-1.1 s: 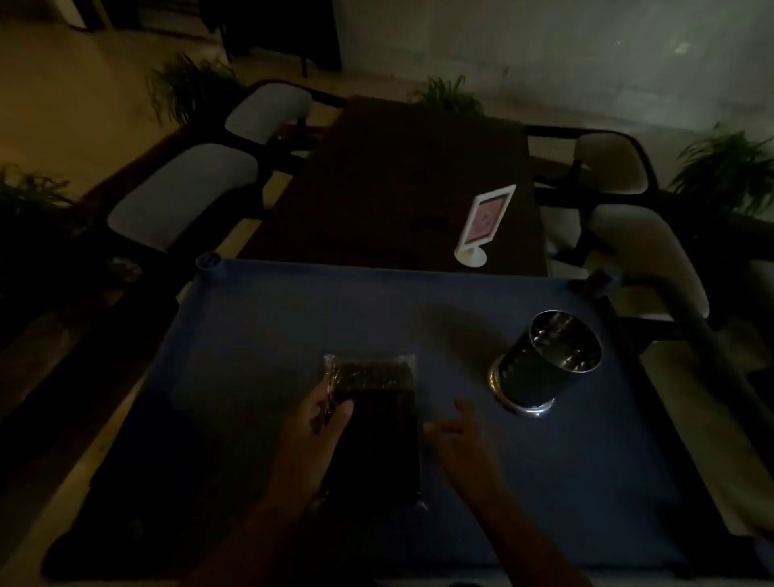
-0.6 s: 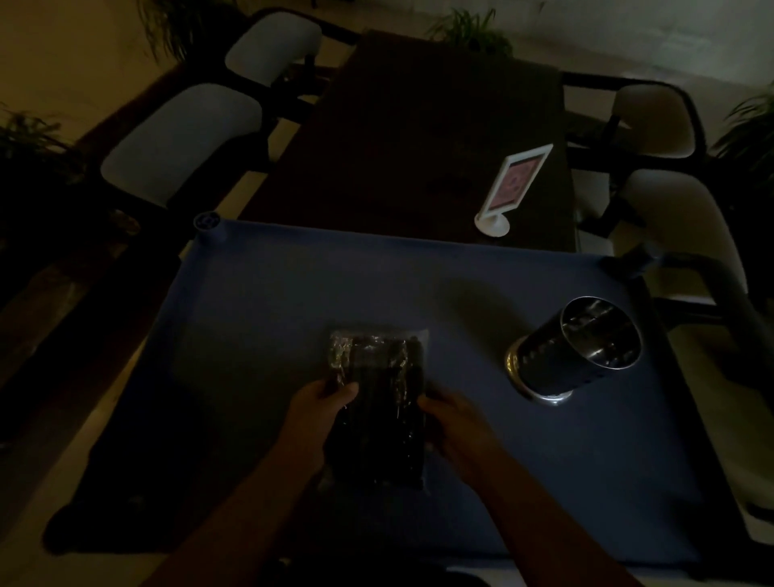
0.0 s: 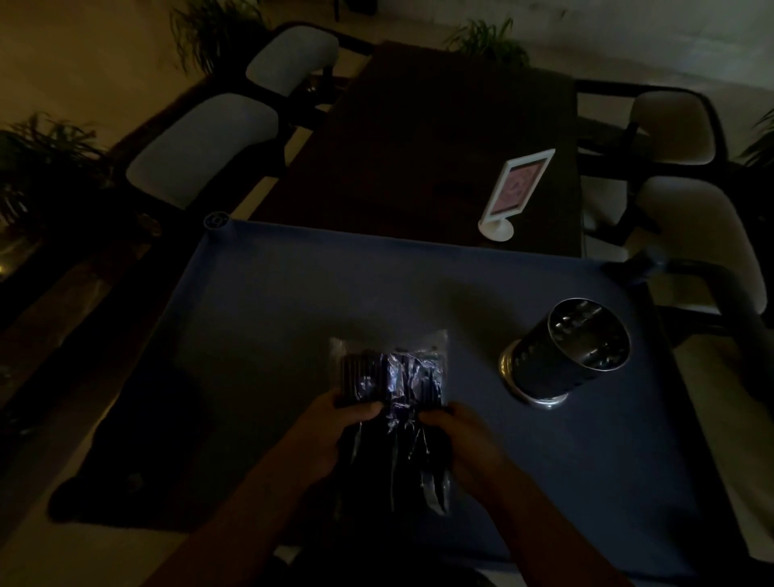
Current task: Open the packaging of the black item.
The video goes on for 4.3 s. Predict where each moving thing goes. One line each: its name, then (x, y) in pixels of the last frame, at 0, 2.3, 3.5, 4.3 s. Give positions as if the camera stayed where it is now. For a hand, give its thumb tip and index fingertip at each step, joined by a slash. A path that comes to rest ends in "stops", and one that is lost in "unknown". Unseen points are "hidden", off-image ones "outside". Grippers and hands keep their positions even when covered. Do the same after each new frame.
clear plastic bag: (391, 424) (401, 468) (408, 442) (420, 441)
large bundle of black chopsticks: (391, 433) (398, 475) (403, 455) (411, 463)
left hand: (381, 409)/(385, 396) (378, 396)/(388, 383) (415, 430)/(406, 412) (418, 441)/(410, 413)
right hand: (417, 420)/(412, 414) (355, 371)/(367, 359) (415, 334)/(419, 337) (429, 296)/(429, 301)

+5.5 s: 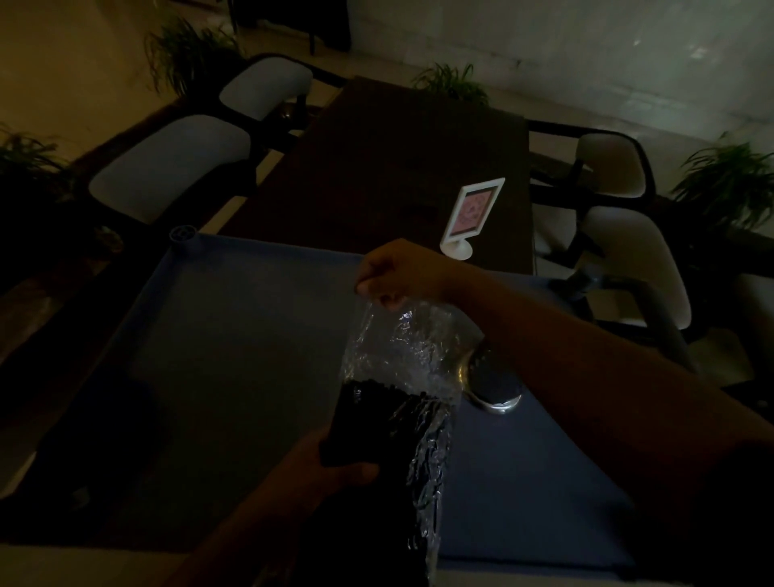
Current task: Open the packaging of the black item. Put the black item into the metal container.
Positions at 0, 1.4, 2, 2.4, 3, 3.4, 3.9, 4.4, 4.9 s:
clear plastic bag: (391, 436) (395, 414) (439, 417) (425, 437) (404, 434) (430, 411) (470, 416) (529, 393) (532, 374)
large bundle of black chopsticks: (385, 478) (388, 459) (421, 447) (414, 443) (398, 438) (423, 420) (468, 421) (530, 397) (532, 380)
left hand: (375, 475)/(381, 430) (374, 458)/(381, 425) (396, 482)/(414, 423) (382, 478)/(411, 422) (381, 462)/(398, 410) (395, 449)/(420, 401) (463, 427)/(462, 400) (527, 359)/(520, 332) (576, 364)/(553, 336)
right hand: (362, 288)/(361, 290) (422, 287)/(419, 285) (436, 289)/(442, 306) (414, 338)/(414, 350) (432, 361)/(416, 358) (520, 332)/(490, 333) (520, 404)/(518, 378) (567, 372)/(568, 357) (537, 378)/(529, 352)

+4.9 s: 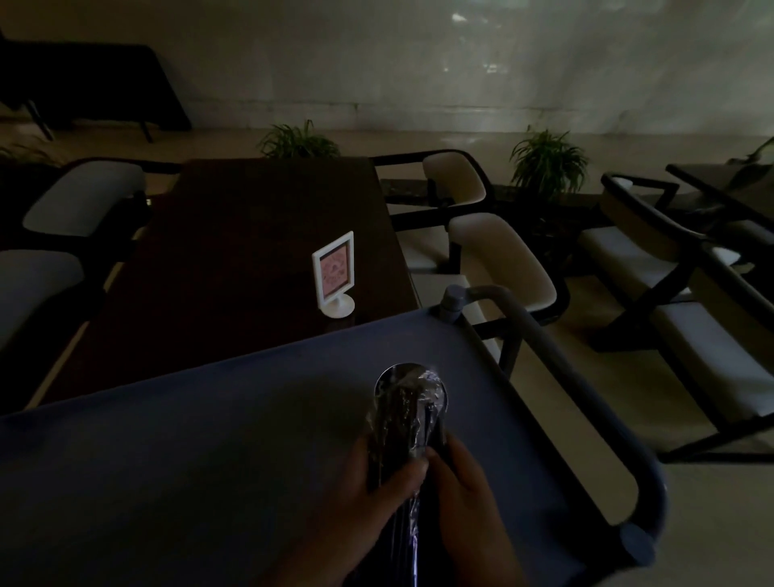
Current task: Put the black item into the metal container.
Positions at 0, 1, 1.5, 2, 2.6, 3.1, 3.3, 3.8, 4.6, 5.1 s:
clear plastic bag: (405, 460) (428, 458) (429, 429) (424, 377) (413, 352) (417, 354) (414, 358) (416, 344) (411, 339) (418, 325)
large bundle of black chopsticks: (405, 470) (426, 463) (426, 434) (417, 388) (412, 378) stops
left hand: (425, 453)/(410, 412) (389, 417)/(408, 439) (393, 397)/(408, 412) (379, 396)/(389, 415) (371, 349)/(383, 331) (388, 358)/(397, 352) (390, 366)/(399, 357) (377, 339)/(384, 326) (368, 309)/(366, 308) (367, 288)/(368, 287)

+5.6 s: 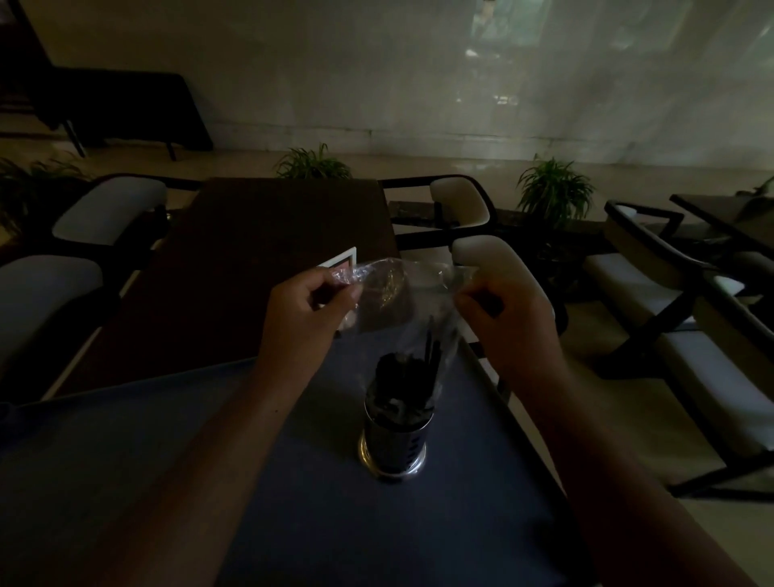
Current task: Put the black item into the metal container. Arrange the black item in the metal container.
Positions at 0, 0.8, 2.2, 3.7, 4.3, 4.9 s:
clear plastic bag: (403, 324) (399, 309) (138, 407) (223, 522) (224, 500) (224, 500)
left hand: (354, 284)/(354, 287) (349, 259)/(349, 265) outside/(68, 452) outside/(202, 522) (310, 451)/(311, 441) (396, 397)/(372, 358)
right hand: (460, 295)/(462, 303) (468, 278)/(467, 280) (260, 377)/(225, 388) outside/(253, 507) (359, 473)/(350, 465) (412, 431)/(424, 383)

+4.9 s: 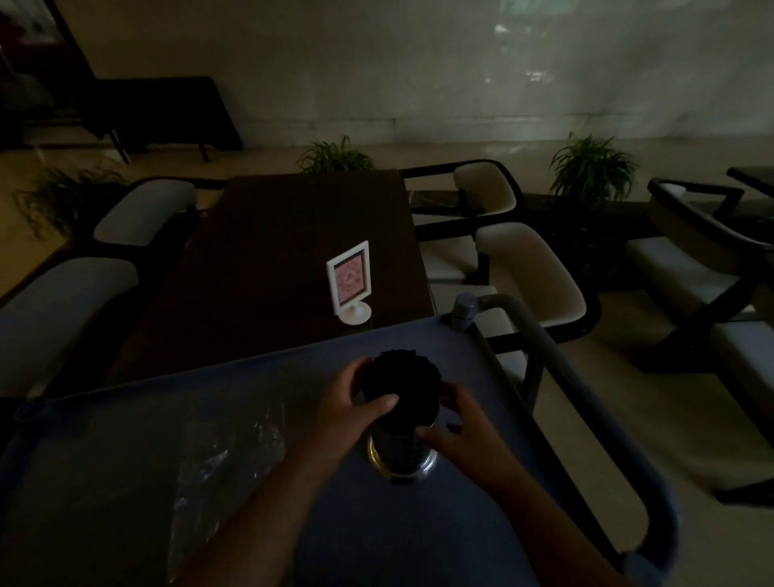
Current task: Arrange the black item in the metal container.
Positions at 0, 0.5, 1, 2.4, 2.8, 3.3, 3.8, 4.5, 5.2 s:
small bunch of black chopsticks: hidden hidden (362, 381) (343, 305) (309, 292) (323, 387) (310, 430) (353, 470) (361, 448)
left hand: (397, 399)/(374, 358) (392, 395)/(385, 375) (382, 378)/(379, 362) (338, 256)/(332, 239) (262, 230)/(260, 216) (272, 331)/(272, 316) (293, 373)/(293, 374) (295, 414)/(322, 448) (343, 459)/(354, 487)
right hand: (414, 434)/(430, 384) (389, 454)/(413, 376) (389, 453)/(413, 377) (391, 452)/(411, 375) (394, 458)/(410, 374) (445, 389)/(402, 394) (368, 451)/(351, 462) (400, 434)/(399, 456) (349, 403)/(377, 340)

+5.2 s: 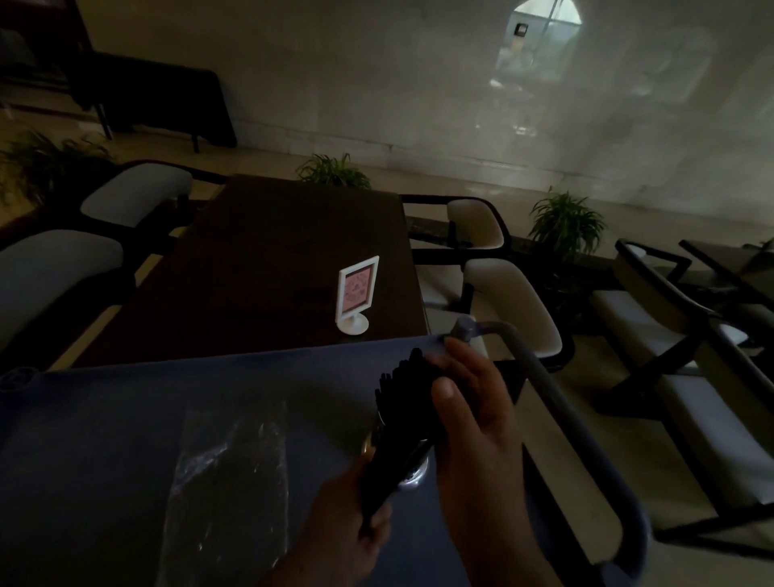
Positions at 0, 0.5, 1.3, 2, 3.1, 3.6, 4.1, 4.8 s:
large bundle of black chopsticks: (393, 397) (393, 397) (393, 397) (417, 391) hidden (414, 407) (420, 407) (427, 416)
small bunch of black chopsticks: (409, 438) (430, 436) (465, 404) (462, 396) hidden hidden hidden hidden
left hand: (369, 454)/(384, 478) (377, 441)/(386, 453) (352, 413)/(362, 417) (381, 370)/(396, 383) unknown
right hand: (435, 389)/(447, 341) (431, 389)/(422, 391) (486, 369)/(485, 379) (466, 369)/(462, 375) unknown

